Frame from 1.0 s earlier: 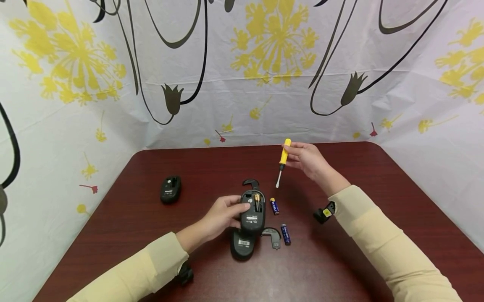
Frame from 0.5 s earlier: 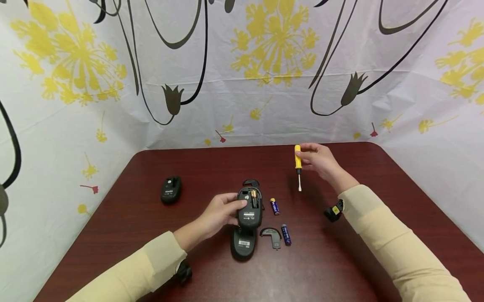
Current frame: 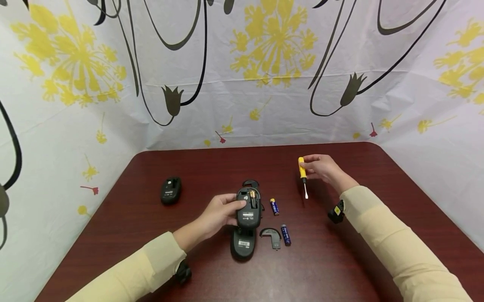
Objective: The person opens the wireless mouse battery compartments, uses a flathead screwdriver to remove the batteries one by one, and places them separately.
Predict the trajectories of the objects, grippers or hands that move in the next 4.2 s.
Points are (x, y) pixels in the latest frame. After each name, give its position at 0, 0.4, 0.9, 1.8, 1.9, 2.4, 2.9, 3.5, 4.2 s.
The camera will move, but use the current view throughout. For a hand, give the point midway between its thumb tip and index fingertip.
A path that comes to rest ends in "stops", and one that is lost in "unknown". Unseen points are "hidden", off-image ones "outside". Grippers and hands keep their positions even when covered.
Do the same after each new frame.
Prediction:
yellow-handled flathead screwdriver: (303, 176) (307, 183) (312, 186) (313, 189) (313, 189) (314, 189) stops
right hand: (306, 162) (309, 168) (313, 172) (315, 175) (315, 175) (315, 176) (316, 176) (313, 171) (281, 177)

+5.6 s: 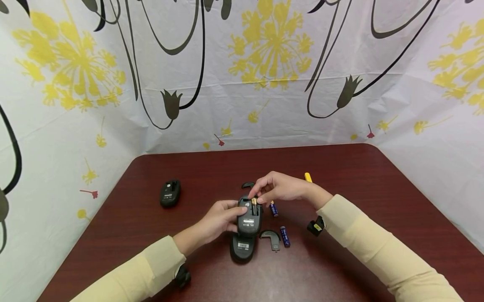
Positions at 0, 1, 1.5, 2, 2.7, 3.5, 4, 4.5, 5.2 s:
black wireless mouse: (249, 216) (250, 217) (249, 216) (247, 216) (246, 215) (230, 204) (216, 202) (209, 203) (205, 204)
black and gold battery: (255, 206) (257, 198) (262, 174) (274, 172) (275, 178) (272, 185) stops
left hand: (252, 208) (254, 210) (252, 209) (251, 208) (249, 208) (233, 198) (218, 195) (211, 196) (208, 197)
right hand: (258, 200) (260, 190) (269, 168) (277, 164) (280, 173) (276, 182) stops

